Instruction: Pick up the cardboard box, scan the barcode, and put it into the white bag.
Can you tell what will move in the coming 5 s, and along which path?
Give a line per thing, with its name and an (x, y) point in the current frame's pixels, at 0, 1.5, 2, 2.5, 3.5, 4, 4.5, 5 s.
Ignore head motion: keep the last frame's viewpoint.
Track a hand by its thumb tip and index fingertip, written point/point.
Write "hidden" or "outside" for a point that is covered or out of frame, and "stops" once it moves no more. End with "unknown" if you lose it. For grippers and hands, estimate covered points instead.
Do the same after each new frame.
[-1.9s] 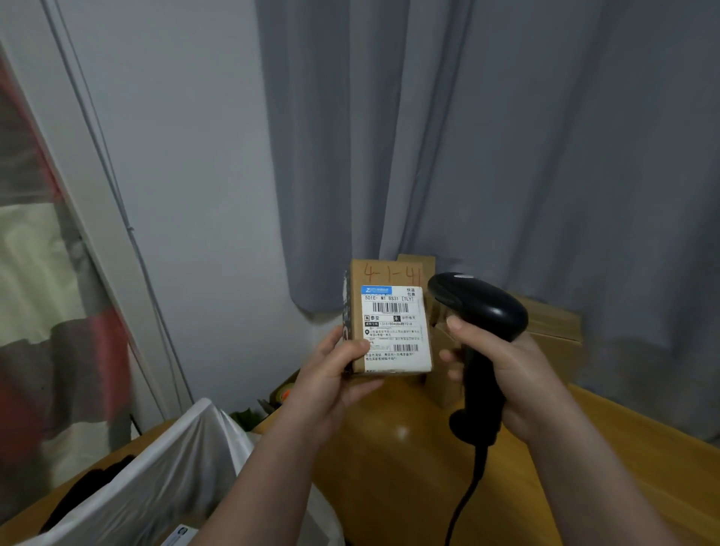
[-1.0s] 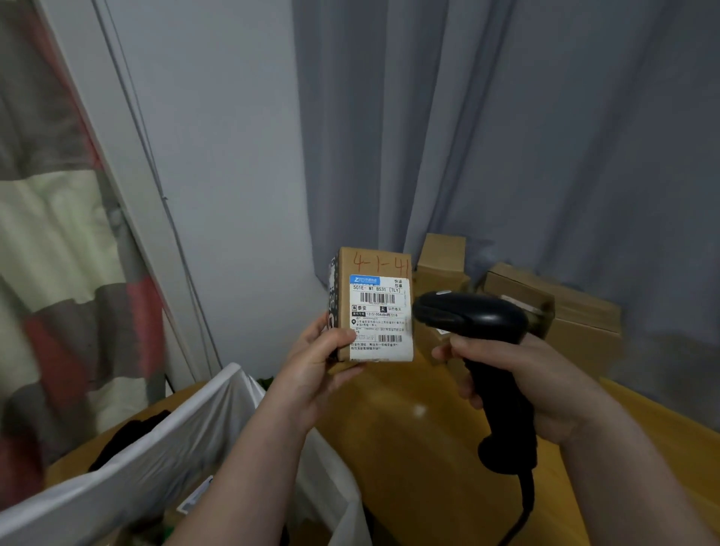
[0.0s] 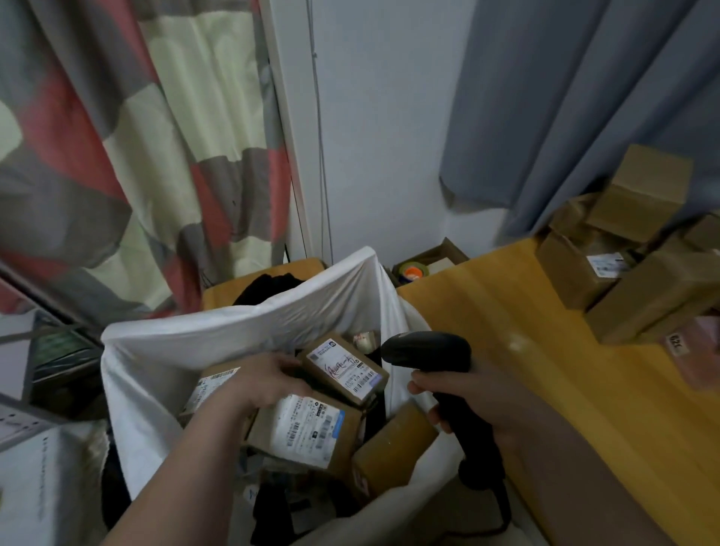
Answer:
black barcode scanner: (452, 394) outside outside outside outside outside outside outside
cardboard box marked 4-2-47: (650, 297) outside outside (711, 318) (679, 347) (706, 303) (716, 291) (710, 304)
left hand: (320, 393)/(317, 369) (698, 302)/(672, 260) (664, 326)/(624, 282) (592, 326)/(561, 278) (565, 370)/(548, 346) (579, 305)/(616, 343) (607, 309)/(612, 267) (661, 331)/(623, 300)
right hand: (407, 382)/(408, 363) outside outside outside outside outside/(719, 337) outside (707, 341)/(719, 317)

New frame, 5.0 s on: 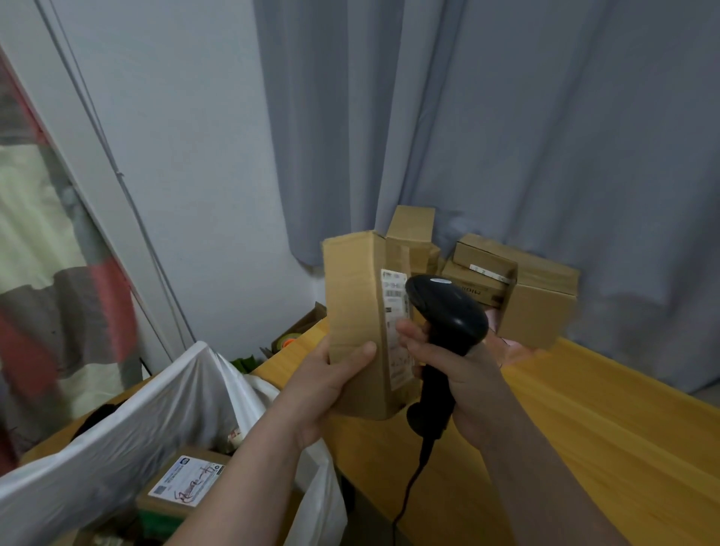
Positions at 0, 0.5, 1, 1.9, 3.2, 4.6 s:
black barcode scanner: (442, 343) (464, 341) (440, 375) (288, 493) (600, 310) (525, 331)
cardboard box marked 4-2-47: (369, 324) (366, 323) (339, 325) (198, 503) hidden (168, 486)
cardboard box marked 4-2-62: (541, 304) (541, 304) (541, 304) (541, 304) (532, 309) (424, 309)
left hand: (379, 347)/(374, 329) (349, 349)/(348, 329) (315, 365)/(316, 333) (124, 512)/(115, 492) (539, 286)/(526, 278) (401, 317)/(402, 303)
right hand: (403, 344)/(401, 326) (433, 328)/(427, 313) (393, 366)/(388, 354) (234, 493)/(238, 486) (579, 286)/(579, 293) (505, 296)/(497, 301)

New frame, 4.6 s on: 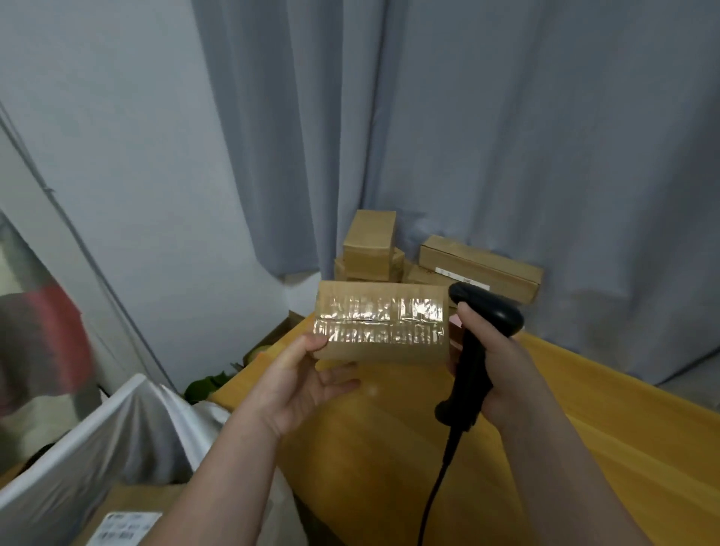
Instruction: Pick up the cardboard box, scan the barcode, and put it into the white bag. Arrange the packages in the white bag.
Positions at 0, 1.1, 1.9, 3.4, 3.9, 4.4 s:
black barcode scanner: (476, 349) (396, 381) (328, 435) hidden hidden (432, 511)
cardboard box marked 4-2-62: (382, 322) (285, 365) (223, 430) (349, 519) outside outside
left hand: (340, 343)/(349, 323) (240, 357)/(239, 336) (198, 409)/(207, 383) (291, 497)/(282, 475) outside/(205, 530) outside
right hand: (453, 312)/(447, 316) (338, 430)/(340, 377) (288, 497)/(285, 470) unknown

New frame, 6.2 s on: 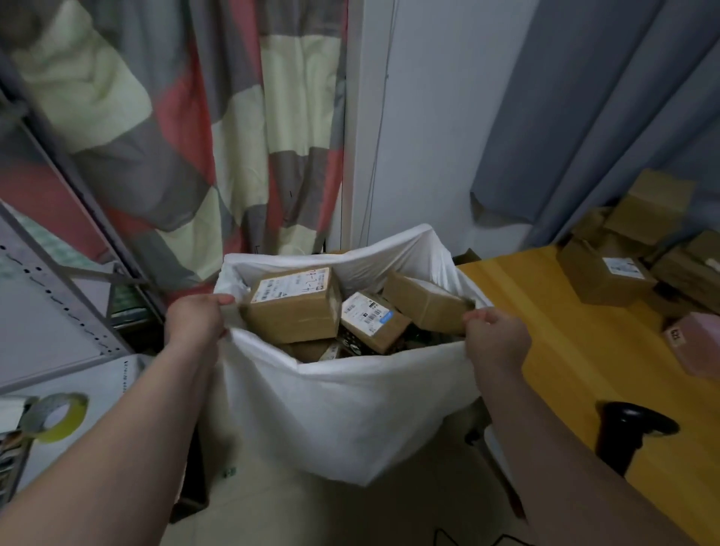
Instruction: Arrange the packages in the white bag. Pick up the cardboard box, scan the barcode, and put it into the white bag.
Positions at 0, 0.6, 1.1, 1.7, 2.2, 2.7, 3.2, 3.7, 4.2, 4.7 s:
black barcode scanner: (624, 433) (624, 433) (624, 433) (624, 433) (633, 428) outside outside outside outside outside
cardboard box marked 4-2-47: (292, 304) (292, 304) (292, 304) (314, 317) (301, 320) stops
large white bag: (349, 366) (356, 375) (354, 376) (352, 367) (348, 312) stops
cardboard box marked 4-1-45: (650, 206) (650, 206) (650, 206) (650, 206) (650, 206) (650, 206) (663, 197) (672, 200) outside outside
left hand: (227, 307)/(236, 303) (241, 310)/(247, 304) (248, 330)/(254, 325) (324, 345)/(311, 326) (507, 339)/(507, 329) (641, 322)/(639, 316) (709, 206)/(648, 178) (702, 219)/(662, 183) outside outside
right hand: (476, 322)/(462, 324) (502, 308)/(504, 315) (495, 339)/(495, 352) (504, 365)/(507, 397) (603, 453)/(623, 460) (702, 390)/(708, 376) outside outside outside outside

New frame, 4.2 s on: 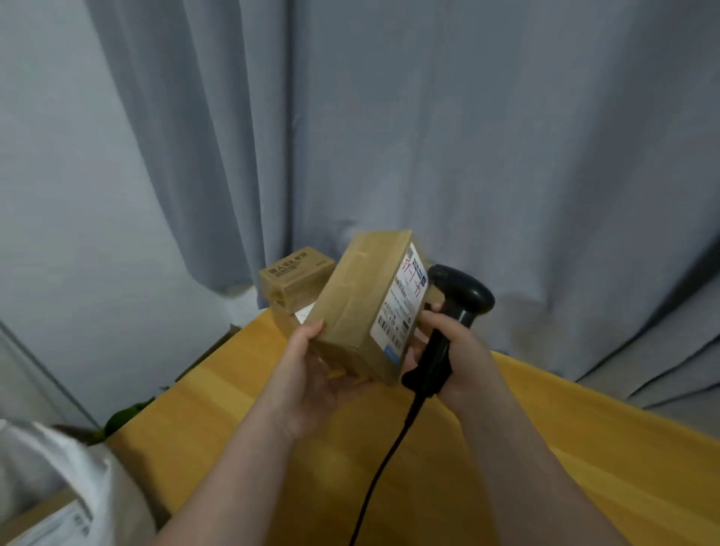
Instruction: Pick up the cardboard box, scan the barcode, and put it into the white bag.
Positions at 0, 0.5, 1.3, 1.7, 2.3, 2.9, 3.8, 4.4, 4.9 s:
black barcode scanner: (448, 324) (501, 469) hidden hidden hidden hidden outside (506, 437) (494, 304)
cardboard box marked 4-1-45: (369, 304) (355, 367) (124, 404) (20, 458) outside outside outside stops
left hand: (330, 322)/(350, 317) (331, 457)/(309, 391) (68, 526)/(65, 466) outside outside outside outside/(96, 531) (379, 383)/(378, 363) (417, 293)/(416, 276)
right hand: (414, 317)/(414, 312) (414, 389)/(414, 366) outside outside outside outside outside (459, 401)/(459, 397) (473, 299)/(475, 299)

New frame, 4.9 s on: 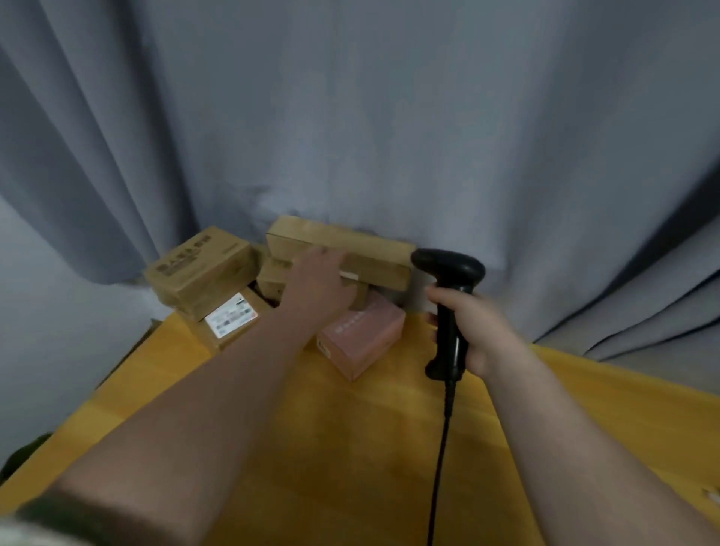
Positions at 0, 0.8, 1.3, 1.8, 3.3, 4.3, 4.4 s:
black barcode scanner: (450, 306) (452, 297) (531, 465) outside hidden hidden hidden
long narrow cardboard box marked 4-1-27: (341, 252) (347, 255) (404, 415) outside outside outside outside
left hand: (352, 282)/(350, 257) (376, 261)/(362, 224) (392, 372)/(420, 398) outside unknown
right hand: (422, 288)/(425, 287) (430, 285)/(436, 280) (480, 438)/(487, 426) outside unknown

